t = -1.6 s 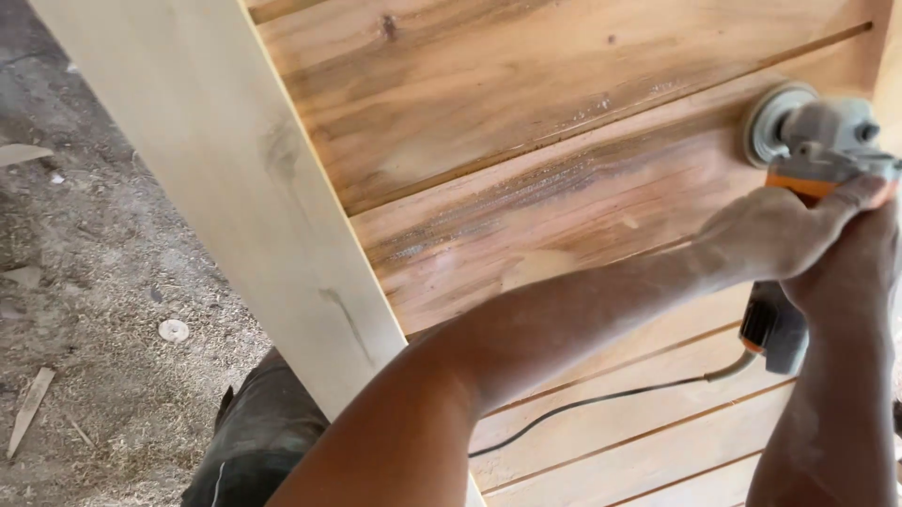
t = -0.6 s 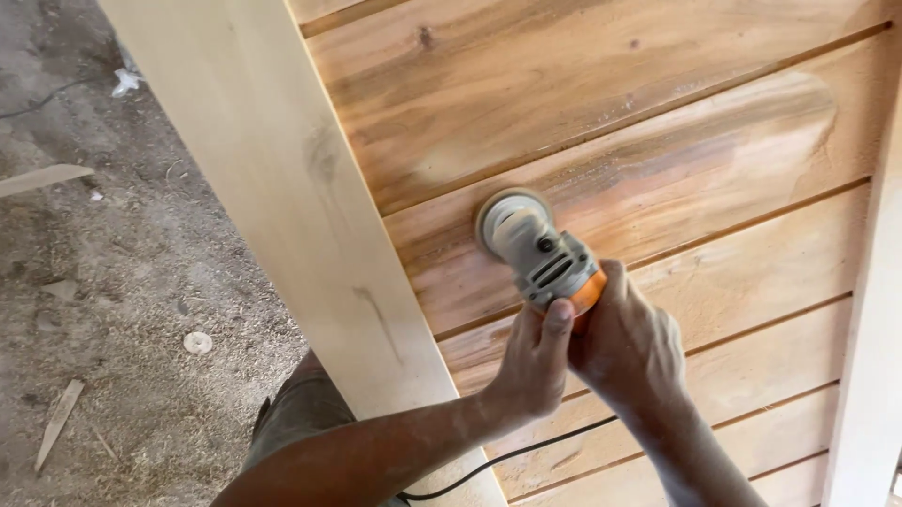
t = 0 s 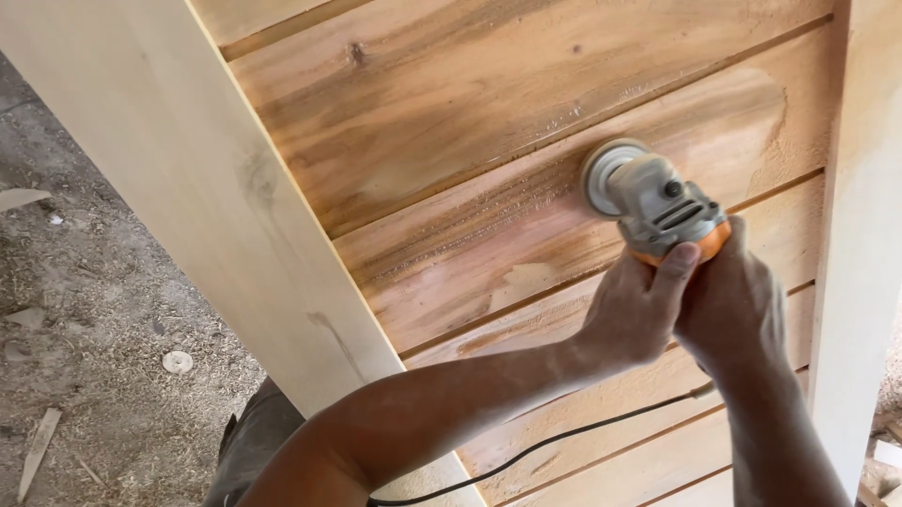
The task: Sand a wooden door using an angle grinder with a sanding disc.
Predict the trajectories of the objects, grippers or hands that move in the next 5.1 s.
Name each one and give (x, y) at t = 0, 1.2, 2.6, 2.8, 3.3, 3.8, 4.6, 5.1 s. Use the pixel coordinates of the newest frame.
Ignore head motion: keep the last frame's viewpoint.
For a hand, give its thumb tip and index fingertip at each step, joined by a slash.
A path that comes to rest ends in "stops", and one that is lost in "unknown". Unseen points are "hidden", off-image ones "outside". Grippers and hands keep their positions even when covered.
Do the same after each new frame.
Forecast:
grey and orange angle grinder: (669, 218) (448, 328) (704, 215) (754, 188) (550, 253) (604, 265) (622, 258) (480, 350)
left hand: (690, 244)/(682, 242) (455, 366)/(484, 335) (727, 243)/(703, 247) (758, 232)/(726, 253) (558, 291)/(579, 278) (620, 300)/(628, 290) (641, 300)/(637, 291) (481, 402)/(507, 362)
right hand: (660, 258)/(712, 233) (459, 365)/(497, 332) (680, 254)/(731, 228) (721, 236)/(772, 209) (551, 289)/(585, 268) (599, 299)/(640, 282) (606, 295)/(646, 270) (483, 385)/(525, 364)

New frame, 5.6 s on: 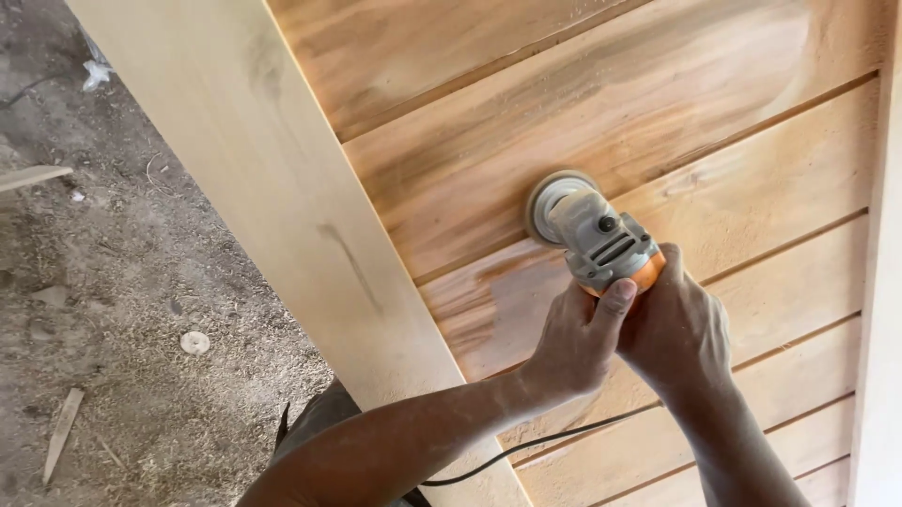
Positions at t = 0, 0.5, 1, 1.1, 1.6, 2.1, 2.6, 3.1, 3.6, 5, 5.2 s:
grey and orange angle grinder: (609, 249) (718, 204) (845, 145) (806, 145) (511, 282) (733, 185) (834, 162) (579, 254) (761, 156) (511, 368) (524, 401)
left hand: (627, 282)/(629, 276) (750, 230)/(734, 233) (885, 171)/(831, 229) (852, 169)/(821, 198) (523, 319)/(539, 295) (772, 206)/(756, 221) (874, 187)/(806, 220) (593, 292)/(612, 278) (792, 186)/(761, 191) (510, 416)/(531, 393) (522, 455)/(544, 418)
right hand: (601, 287)/(650, 269) (693, 245)/(753, 225) (786, 196)/(848, 170) (754, 204)/(806, 175) (544, 303)/(568, 271) (710, 227)/(760, 203) (781, 199)/(829, 178) (577, 291)/(616, 273) (742, 191)/(758, 174) (507, 407)/(549, 385) (517, 434)/(561, 411)

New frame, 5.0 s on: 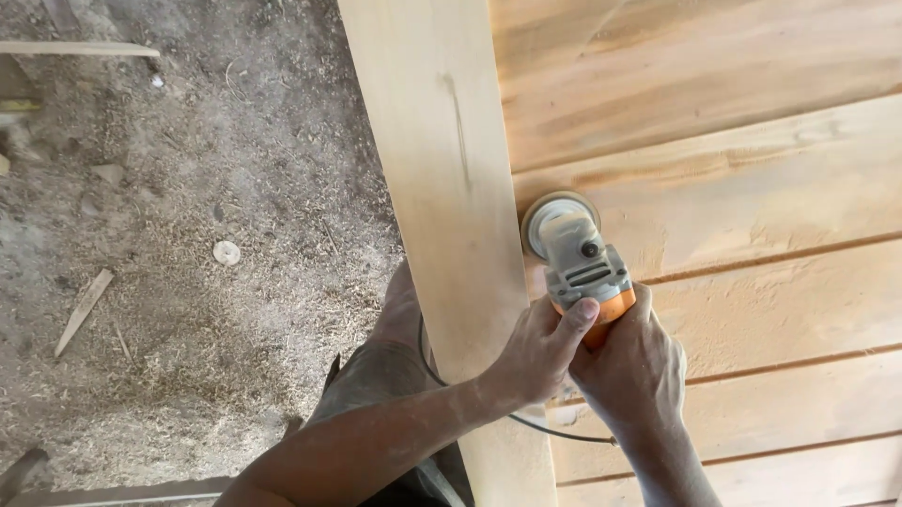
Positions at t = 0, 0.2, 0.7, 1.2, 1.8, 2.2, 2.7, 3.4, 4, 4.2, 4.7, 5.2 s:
grey and orange angle grinder: (585, 276) (587, 317) (609, 341) (645, 333) (740, 319) (836, 310) outside (728, 334) (663, 334) (715, 329) (870, 300) outside
left hand: (589, 302)/(596, 311) (591, 348)/(602, 340) (622, 378)/(631, 365) (659, 366)/(660, 356) (768, 348)/(750, 340) (870, 339)/(846, 335) outside (765, 370)/(757, 360) (680, 365)/(683, 365) (742, 358)/(730, 356) outside/(874, 325) outside/(888, 336)
right hand: (567, 319)/(617, 307) (569, 353)/(620, 341) (595, 377)/(644, 359) (632, 369)/(676, 349) (707, 353)/(771, 346) (792, 339)/(848, 332) (900, 317)/outside (699, 364)/(745, 349) (654, 366)/(696, 349) (689, 362)/(743, 347) (840, 328)/(897, 321) (863, 306)/(901, 294)

